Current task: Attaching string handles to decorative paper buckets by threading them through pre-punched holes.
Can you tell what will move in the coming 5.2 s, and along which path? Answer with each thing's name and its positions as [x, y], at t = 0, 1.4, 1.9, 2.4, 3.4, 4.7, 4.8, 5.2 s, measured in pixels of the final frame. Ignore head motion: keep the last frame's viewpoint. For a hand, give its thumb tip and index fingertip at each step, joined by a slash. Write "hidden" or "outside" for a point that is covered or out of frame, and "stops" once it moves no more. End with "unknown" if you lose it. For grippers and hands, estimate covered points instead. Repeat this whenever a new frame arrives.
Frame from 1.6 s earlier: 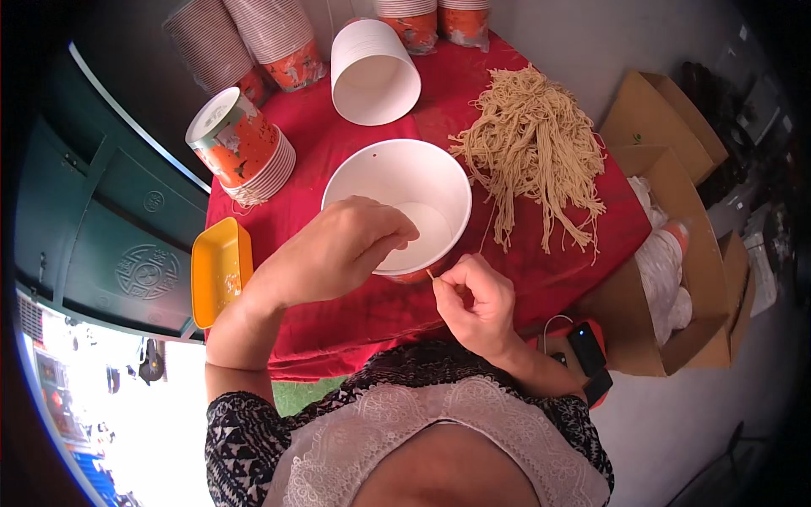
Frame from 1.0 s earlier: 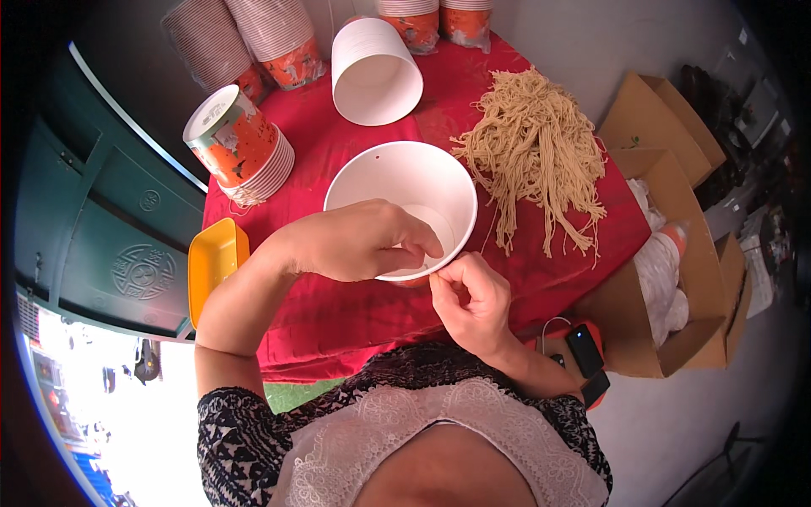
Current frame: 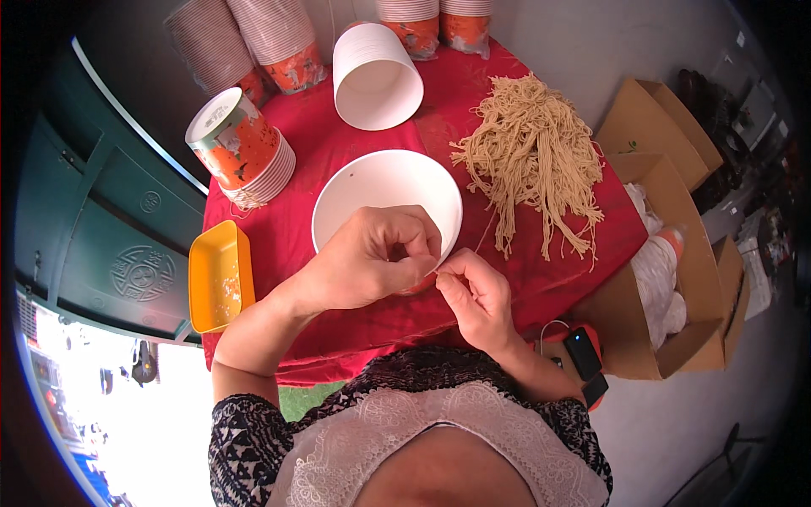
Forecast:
beige twine string: [435, 270] [442, 227] [441, 230] [436, 233] [440, 229] [446, 232] [447, 233] [435, 248]
left hand: [426, 270]/[408, 281] [435, 253]/[433, 250] [436, 251]/[436, 250] [434, 244]/[428, 242] [430, 252]/[427, 235] [421, 244]/[414, 244] [418, 243]/[412, 243] [417, 235]/[408, 234]
right hand: [439, 278]/[443, 279] [467, 237]/[464, 229] [446, 246]/[455, 238] [444, 258]/[449, 248] [447, 240]/[446, 231] [452, 262]/[455, 257] [455, 268]/[453, 263] [454, 262]/[450, 262]

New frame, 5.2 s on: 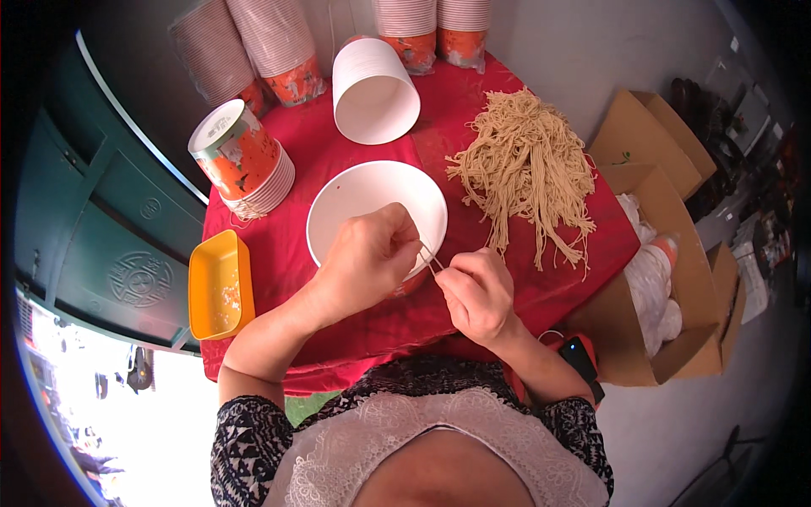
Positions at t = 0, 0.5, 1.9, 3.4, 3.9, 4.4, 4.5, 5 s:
orange Halloween paper bucket: [376, 218] [378, 219] [384, 216] [387, 219] [385, 223] [397, 267] [405, 268] [374, 205]
beige twine string: [431, 259] [430, 263] [425, 260] [433, 270] [422, 267] [473, 258] [474, 239] [482, 212]
left hand: [413, 246]/[405, 245] [409, 266]/[412, 260] [408, 257]/[418, 248] [404, 270]/[404, 267] [363, 238]/[378, 234] [329, 247]/[356, 243] [323, 264]/[346, 264] [363, 267]/[365, 259]
right hand: [449, 272]/[446, 273] [436, 259]/[440, 255] [432, 261]/[426, 261] [472, 252]/[469, 267] [432, 270]/[431, 245] [472, 246]/[467, 248] [487, 233]/[474, 231] [590, 251]/[547, 236]

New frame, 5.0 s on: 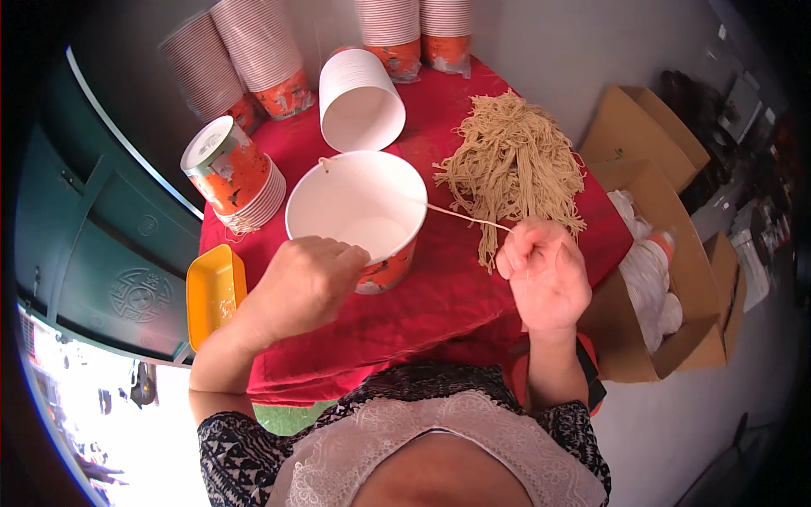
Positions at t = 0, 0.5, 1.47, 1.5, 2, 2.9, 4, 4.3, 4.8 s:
orange Halloween paper bucket: [359, 215] [375, 227] [375, 227] [375, 227] [375, 227] [375, 227] [373, 220] stops
beige twine string: [464, 217] [460, 212] [460, 225] [459, 225] [449, 227] [439, 226] [439, 216] [437, 215] [433, 224]
left hand: [351, 276]/[353, 269] [422, 310]/[424, 291] [460, 327]/[459, 313] [462, 327]/[460, 313] [448, 311]/[445, 302] [397, 242]/[397, 239] [408, 256]/[417, 247] [406, 257]/[404, 255] [416, 255]/[407, 265]
right hand: [575, 250]/[531, 238] [565, 256]/[523, 226] [552, 299]/[510, 248] [551, 297]/[511, 247] [491, 261]/[486, 230] [448, 267]/[453, 263] [430, 262]/[436, 258] stops

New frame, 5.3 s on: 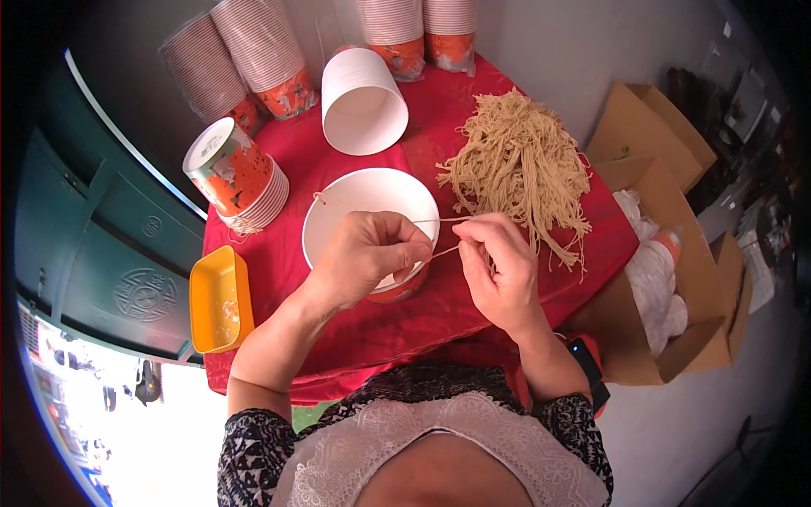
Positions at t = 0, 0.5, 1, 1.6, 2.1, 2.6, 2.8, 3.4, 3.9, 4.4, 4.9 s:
beige twine string: [438, 221] [390, 218] [403, 210] [413, 221] [416, 224] [420, 233] [420, 233] [418, 243] [421, 257] [411, 251] [404, 242]
left hand: [422, 253]/[423, 252] [429, 254]/[431, 251] [427, 255]/[424, 252] [429, 250]/[422, 251] [424, 263]/[419, 252] [419, 257]/[416, 255] [419, 258]/[417, 253] [419, 254]/[411, 256] [412, 249]/[407, 250] [405, 263]/[401, 260] [388, 290]/[385, 280]
right hand: [463, 245]/[461, 229] [412, 230]/[401, 225] [455, 234]/[451, 224] [445, 256]/[452, 254] [443, 238]/[440, 236] [440, 250]/[429, 238] [437, 255]/[432, 246] [447, 267]/[451, 265] [446, 277]/[449, 278] [418, 272]/[422, 264] [418, 270]/[420, 268]

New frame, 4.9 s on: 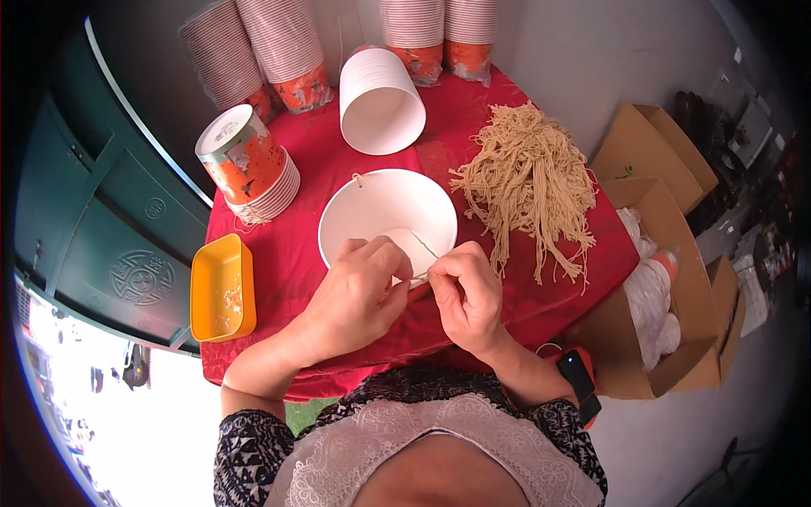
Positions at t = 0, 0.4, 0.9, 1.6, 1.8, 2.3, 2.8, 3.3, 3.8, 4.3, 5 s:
beige twine string: [421, 242] [422, 242] [422, 242] [413, 233] [414, 233] [413, 232] [428, 220] [426, 223] [427, 217] [428, 220] [428, 229]
left hand: [401, 289]/[399, 279] [408, 293]/[408, 283] [415, 278]/[413, 271] [413, 287]/[422, 274] [420, 284]/[423, 273] [417, 282]/[418, 279] [411, 285]/[414, 284] [406, 290]/[403, 295] [416, 293]/[416, 279] [415, 289]/[419, 280] [410, 287]/[410, 291]
right hand: [432, 271]/[436, 269] [431, 271]/[436, 266] [427, 282]/[431, 273] [435, 278]/[436, 278] [433, 278]/[435, 278] [435, 274]/[438, 269] [437, 265]/[452, 265] [448, 256]/[460, 259] [449, 262]/[462, 265] stops

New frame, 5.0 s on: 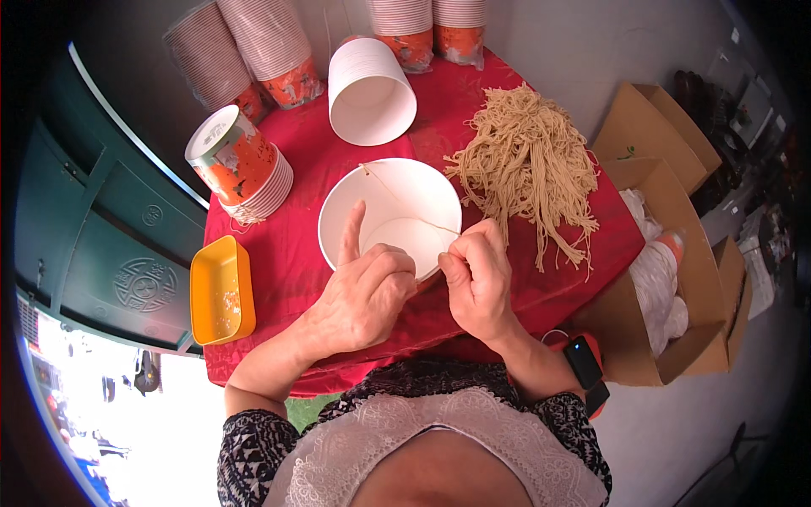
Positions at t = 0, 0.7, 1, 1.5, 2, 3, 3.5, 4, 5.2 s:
orange Halloween paper bucket: [390, 222] [402, 186] [398, 169] [205, 164] [153, 165] [232, 147] [237, 155] [238, 155] [228, 154]
beige twine string: [419, 221] [453, 156] [457, 140] [311, 170] [185, 208] [240, 217] [245, 216] [244, 216] hidden
left hand: [404, 282]/[403, 286] [308, 231]/[290, 209] [332, 228]/[331, 222] [147, 238]/[142, 226] [118, 166]/[117, 161] [220, 123]/[220, 117] [225, 131]/[226, 124] [232, 132]/[229, 133] [357, 85]/[361, 77]
right hand: [442, 255]/[453, 254] [461, 238]/[468, 229] [473, 228]/[472, 221] [457, 243]/[455, 220] [461, 249]/[454, 246] [458, 258]/[451, 257] [456, 257]/[452, 258] [457, 259]/[452, 258] [436, 281]/[436, 279]

